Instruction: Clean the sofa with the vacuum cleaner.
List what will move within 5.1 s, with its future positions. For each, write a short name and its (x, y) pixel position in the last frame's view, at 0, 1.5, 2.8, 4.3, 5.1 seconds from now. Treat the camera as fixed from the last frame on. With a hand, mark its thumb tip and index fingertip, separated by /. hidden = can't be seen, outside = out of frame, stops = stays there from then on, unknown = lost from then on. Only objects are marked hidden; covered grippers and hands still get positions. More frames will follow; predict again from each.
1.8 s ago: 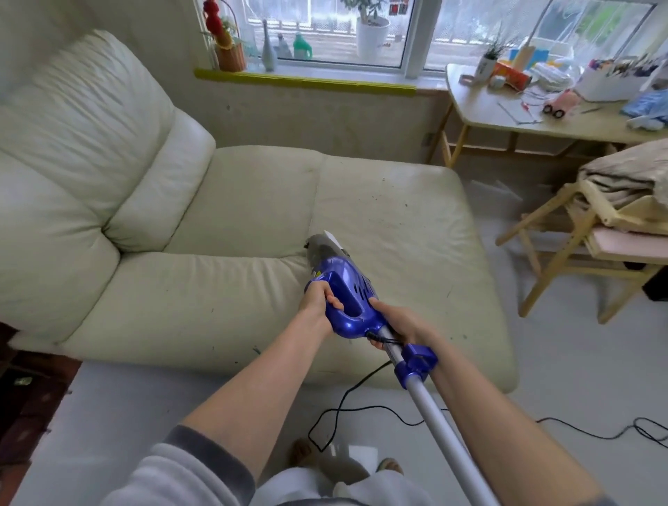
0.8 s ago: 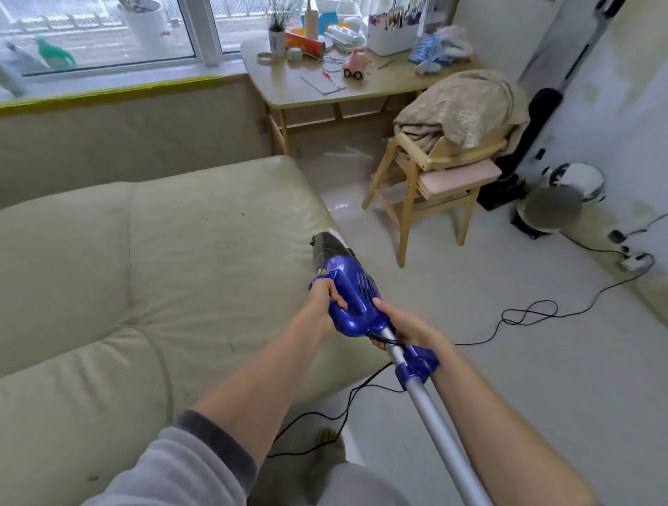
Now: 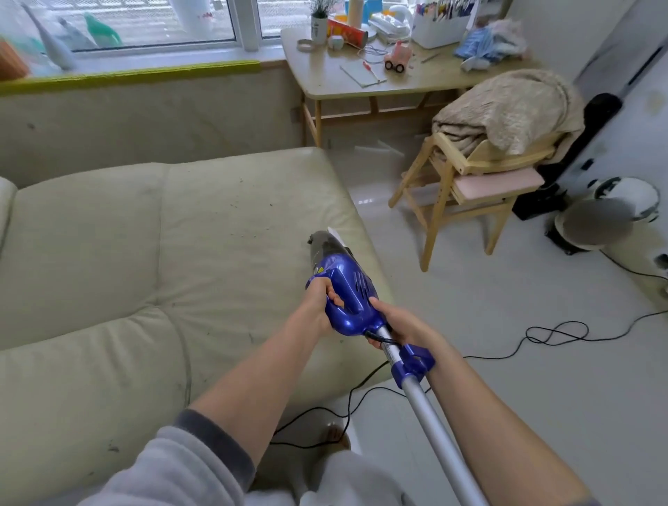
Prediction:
blue corded stick vacuum cleaner: (350, 291) (172, 337) (241, 321) (352, 259) (299, 267)
left hand: (335, 297)/(330, 293) (153, 350)/(137, 353) (222, 333)/(214, 334) (341, 262)/(336, 257) (285, 275)/(277, 271)
right hand: (366, 301)/(362, 319) (197, 335)/(204, 353) (261, 324)/(267, 340) (366, 269)/(363, 286) (316, 274)/(317, 291)

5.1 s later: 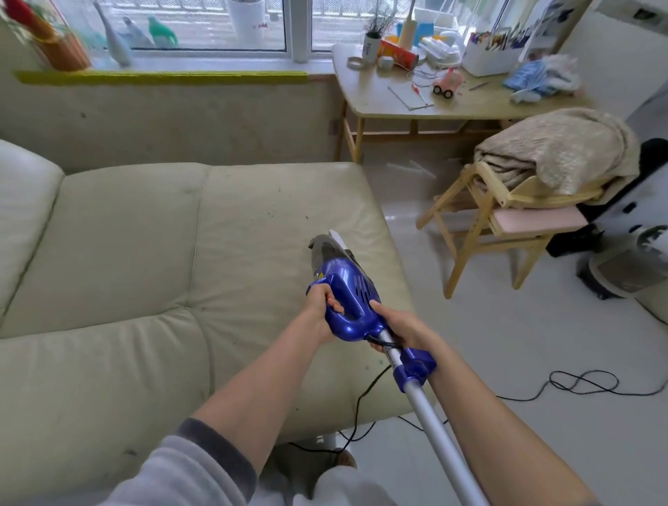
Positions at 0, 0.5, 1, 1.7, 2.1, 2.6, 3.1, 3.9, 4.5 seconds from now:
blue corded stick vacuum cleaner: (351, 296) (306, 309) (249, 327) (191, 328) (199, 319) (244, 306) (302, 286) (393, 282) (419, 267)
left hand: (335, 302)/(330, 299) (289, 320)/(283, 317) (229, 339)/(219, 342) (173, 340)/(162, 342) (178, 333)/(166, 330) (225, 317)/(216, 314) (286, 294)/(279, 290) (377, 285)/(373, 279) (406, 268)/(404, 262)
right hand: (366, 305)/(365, 323) (321, 314)/(323, 331) (267, 328)/(274, 344) (212, 329)/(222, 345) (223, 322)/(230, 339) (264, 310)/(270, 328) (318, 292)/(321, 309) (407, 291)/(405, 307) (431, 277)/(428, 295)

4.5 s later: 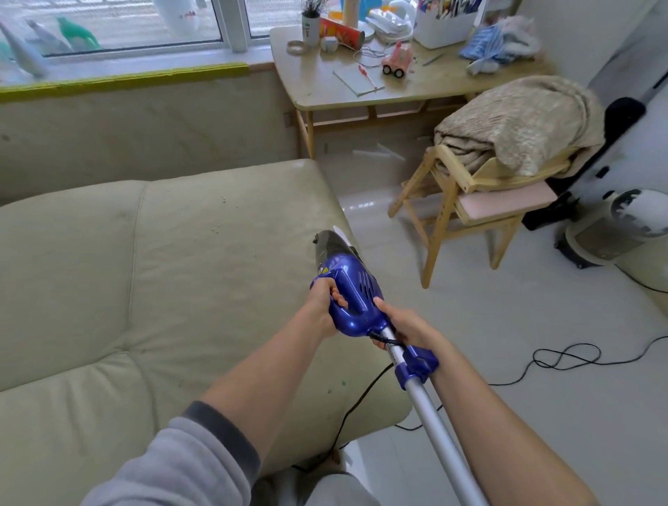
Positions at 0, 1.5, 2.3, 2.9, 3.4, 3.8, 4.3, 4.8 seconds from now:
blue corded stick vacuum cleaner: (355, 292) (177, 326) (248, 322) (156, 336) (75, 354) (107, 332) (89, 319) (135, 311)
left hand: (340, 295)/(333, 292) (158, 337)/(145, 337) (230, 329)/(219, 330) (138, 348)/(121, 352) (57, 373)/(34, 379) (86, 350)/(70, 350) (72, 332)/(52, 334) (119, 321)/(100, 323)
right hand: (370, 301)/(369, 322) (201, 328)/(209, 344) (270, 325)/(275, 345) (182, 335)/(193, 350) (106, 348)/(118, 363) (139, 329)/(148, 346) (118, 319)/(128, 336) (160, 311)/(172, 327)

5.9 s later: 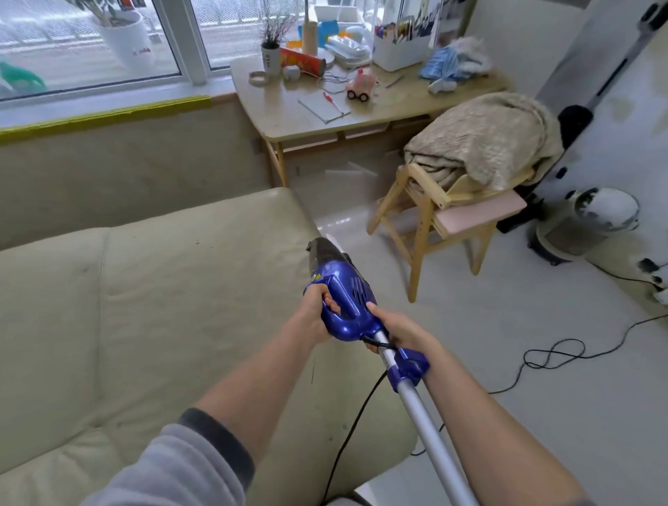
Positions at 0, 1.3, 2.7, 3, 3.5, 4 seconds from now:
blue corded stick vacuum cleaner: (347, 298) (219, 315) (223, 318) (190, 324) (86, 362) (73, 365)
left hand: (332, 302)/(327, 298) (203, 325)/(193, 323) (204, 328)/(190, 327) (170, 336)/(157, 336) (68, 379)/(45, 387) (43, 385)/(30, 387)
right hand: (362, 307)/(360, 325) (243, 317)/(245, 337) (244, 319)/(252, 335) (212, 324)/(223, 338) (117, 355)/(129, 368) (112, 356)/(124, 372)

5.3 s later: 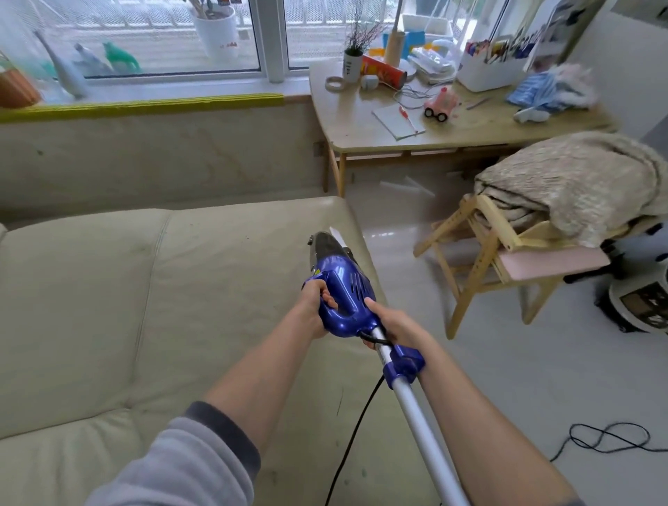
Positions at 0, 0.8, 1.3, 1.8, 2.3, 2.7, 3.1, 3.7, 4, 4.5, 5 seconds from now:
blue corded stick vacuum cleaner: (347, 293) (255, 310) (184, 324) (129, 326) (117, 320) (184, 307) (242, 304) (341, 278) (335, 275) (297, 272) (242, 276)
left hand: (330, 296)/(324, 293) (237, 315)/(227, 313) (165, 332)/(149, 334) (111, 336)/(89, 340) (96, 331)/(74, 333) (162, 315)/(145, 314) (226, 304)/(215, 301) (325, 276)/(323, 270) (322, 274)/(319, 269) (285, 272)/(278, 269) (228, 276)/(219, 273)
right hand: (361, 302)/(361, 321) (274, 317)/(276, 336) (206, 329)/(212, 345) (154, 330)/(163, 345) (142, 321)/(152, 338) (201, 313)/(211, 328) (259, 316)/(259, 337) (352, 343)/(357, 317) (355, 321)/(356, 308) (322, 314)/(324, 302) (270, 314)/(274, 300)

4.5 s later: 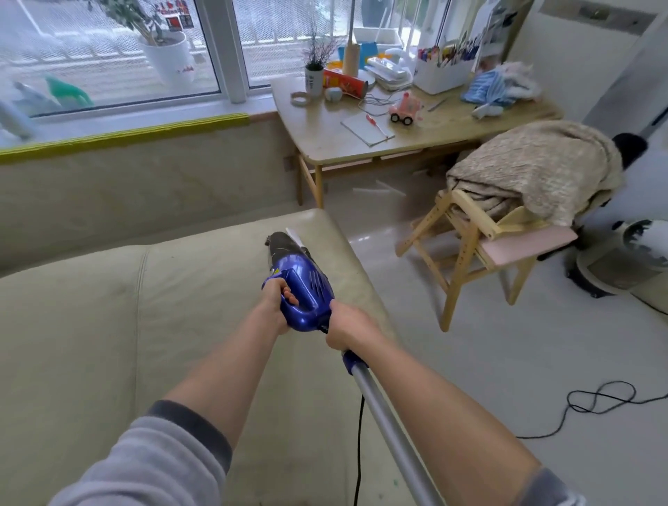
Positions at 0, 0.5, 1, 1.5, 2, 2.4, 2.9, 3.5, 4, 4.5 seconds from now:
blue corded stick vacuum cleaner: (304, 291) (248, 304) (184, 327) (122, 348) (107, 351) (185, 316) (279, 281) (320, 263) (270, 261) (198, 278)
left hand: (290, 293)/(283, 291) (232, 306)/(224, 305) (167, 332)/(154, 333) (108, 354)/(92, 357) (92, 365)/(77, 365) (169, 326)/(162, 323) (265, 285)/(259, 280) (307, 262)/(305, 260) (254, 263)/(250, 260) (185, 280)/(174, 282)
right hand: (337, 329)/(335, 316) (284, 338)/(284, 324) (226, 357)/(226, 342) (170, 372)/(174, 357) (159, 369)/(160, 353) (230, 342)/(229, 329) (311, 317)/(308, 308) (347, 301)/(343, 294) (301, 296)/(298, 289) (238, 306)/(236, 300)

